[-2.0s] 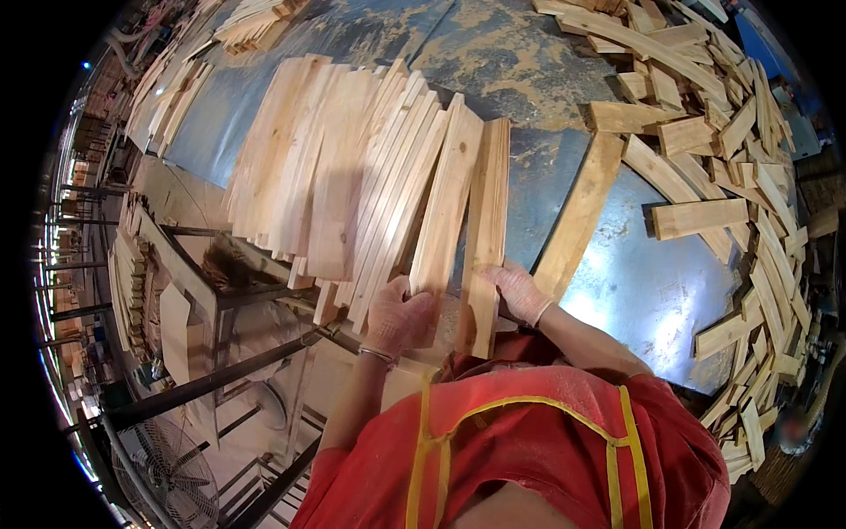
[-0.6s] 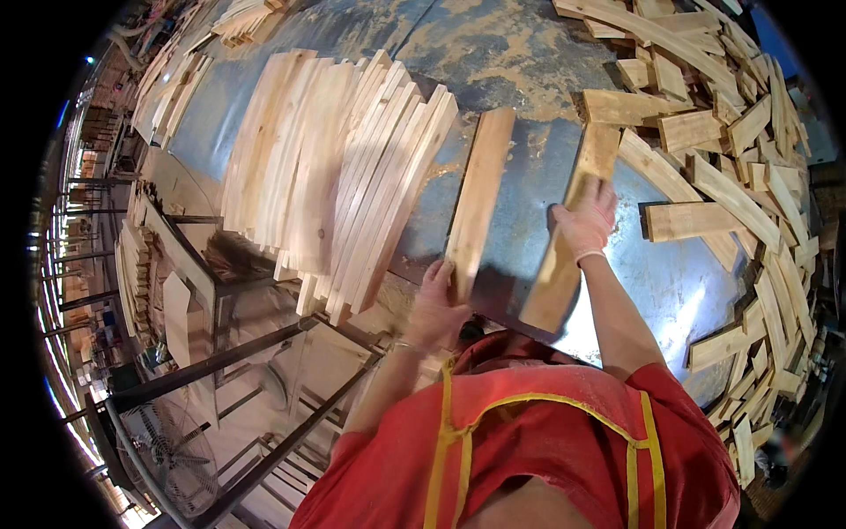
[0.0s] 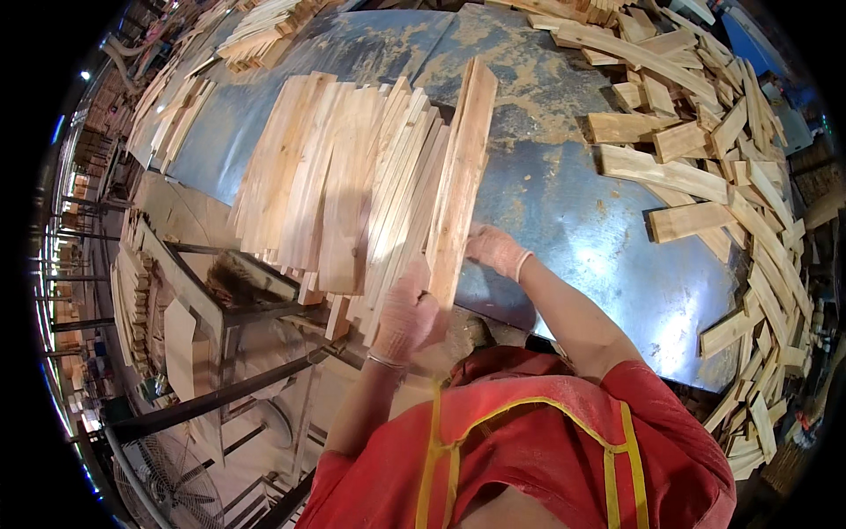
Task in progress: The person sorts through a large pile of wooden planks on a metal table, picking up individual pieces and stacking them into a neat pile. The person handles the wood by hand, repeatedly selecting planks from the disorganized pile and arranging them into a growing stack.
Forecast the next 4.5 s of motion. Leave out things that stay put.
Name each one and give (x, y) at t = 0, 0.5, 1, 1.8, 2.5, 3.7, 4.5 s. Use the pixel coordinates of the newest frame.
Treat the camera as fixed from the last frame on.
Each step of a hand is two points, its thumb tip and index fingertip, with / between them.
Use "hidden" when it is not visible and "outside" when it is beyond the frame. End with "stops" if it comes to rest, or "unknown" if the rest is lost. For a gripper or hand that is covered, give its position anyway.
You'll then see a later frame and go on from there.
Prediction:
tan wooden plank: (460, 185) (451, 228) hidden hidden hidden hidden hidden
light wooden plank: (664, 173) (664, 173) (541, 185) (520, 239) (517, 238) (521, 243) (441, 222)
wooden plank: hidden hidden hidden (706, 237) (706, 237) (706, 237) (653, 253)
left hand: (428, 300)/(428, 264) (484, 298)/(460, 261) (426, 295)/(419, 267) (437, 288)/(431, 260) (435, 294)/(433, 253) (468, 256)/(460, 247) (461, 295)/(443, 257)
right hand: (458, 244)/(454, 224) (694, 91)/(677, 90) (583, 211)/(569, 167) (511, 252)/(532, 244) (506, 252)/(527, 246) (569, 234)/(567, 214) (641, 276)/(665, 256)

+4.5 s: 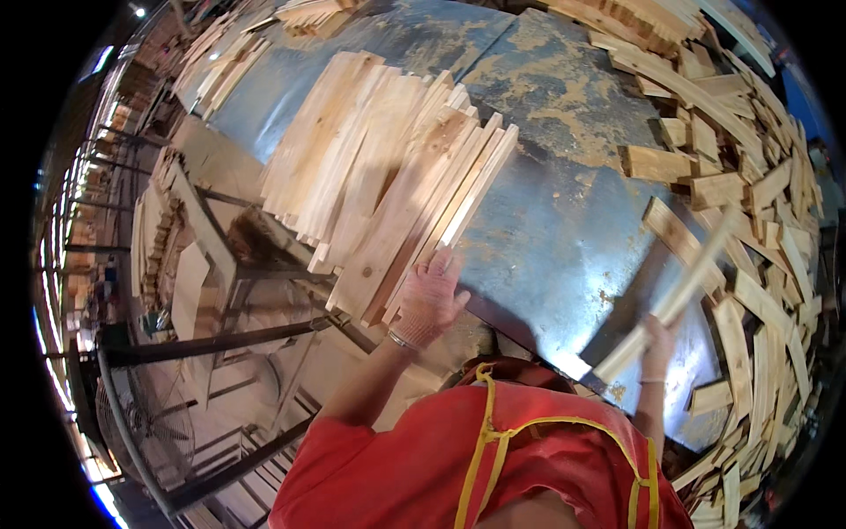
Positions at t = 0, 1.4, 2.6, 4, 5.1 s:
wooden plank: (668, 298) (647, 297) (484, 227) hidden hidden
wide knotty plank: hidden hidden hidden (728, 323) (655, 310)
left hand: (466, 293)/(457, 252) (599, 323)/(610, 280) (509, 328)/(511, 292) (479, 301)/(470, 265) (533, 336)/(531, 307)
right hand: (649, 317)/(678, 304) (702, 370)/(721, 344) (685, 275)/(694, 252) (683, 315)/(689, 285) (664, 320)/(635, 308)

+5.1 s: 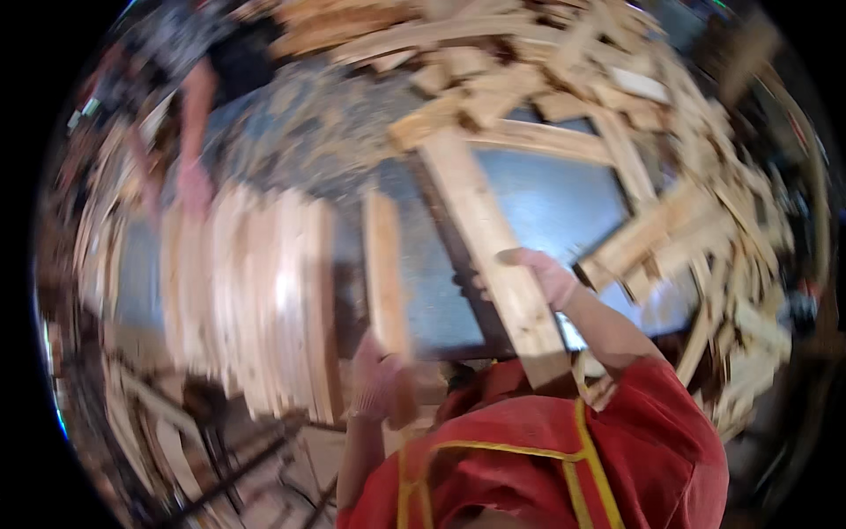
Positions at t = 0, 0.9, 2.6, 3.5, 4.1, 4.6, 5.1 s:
wide knotty plank: (492, 251) (788, 333) hidden hidden hidden hidden hidden
tan wooden board: (386, 284) (370, 293) hidden hidden hidden hidden hidden
golden wooden plank: (641, 235) (641, 235) (446, 153) (430, 220) (294, 365) (294, 365) hidden
narrow wooden plank: hidden hidden hidden (539, 229) (399, 325) (328, 333) (325, 305)
broad pale plank: hidden hidden hidden hidden (254, 326) (254, 326) (266, 305)
bundle of pale planks: hidden hidden hidden hidden (301, 307) (301, 330) (285, 320)
left hand: (399, 352)/(385, 328) (532, 291)/(538, 247) (416, 341)/(403, 311) (437, 320)/(427, 301) (350, 380)/(334, 360) (282, 395)/(301, 382) (258, 369)/(256, 353)
right hand: (504, 254)/(474, 263) (757, 333)/(765, 330) (468, 233)/(462, 209) (559, 240)/(545, 237) (409, 300)/(414, 288) (363, 318)/(364, 303) (407, 167)/(396, 130)

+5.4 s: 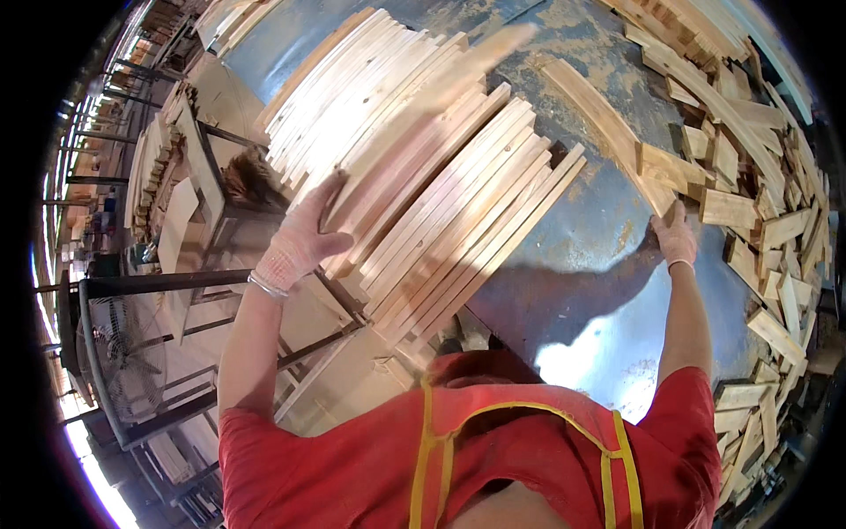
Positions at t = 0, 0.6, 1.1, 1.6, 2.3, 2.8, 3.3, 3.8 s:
narrow wooden plank: (506, 247) (493, 273) (514, 267) (507, 257) (521, 192) (503, 205) hidden hidden
long wooden plank: (612, 135) (613, 139) (613, 139) (613, 139) (613, 139) (631, 234) (489, 234) (542, 242)
broad pale plank: (416, 122) (336, 137) (336, 137) (336, 137) hidden hidden hidden hidden
bundle of pale planks: (456, 218) (442, 236) (446, 225) (452, 199) (458, 190) (458, 190) (444, 214) (489, 232)
left hand: (343, 240)/(338, 176) (392, 322)/(387, 324) (398, 332)/(419, 318) (428, 279)/(412, 246) (457, 293)/(464, 252) (427, 265)/(411, 232) (347, 266)/(360, 263) (450, 214)/(439, 212)
right hand: (656, 219)/(676, 202) (484, 278)/(495, 269) (500, 283)/(502, 282) (427, 265)/(442, 231) (551, 169)/(564, 145) (621, 245)/(648, 211) (490, 234)/(496, 229) (548, 210)/(563, 208)

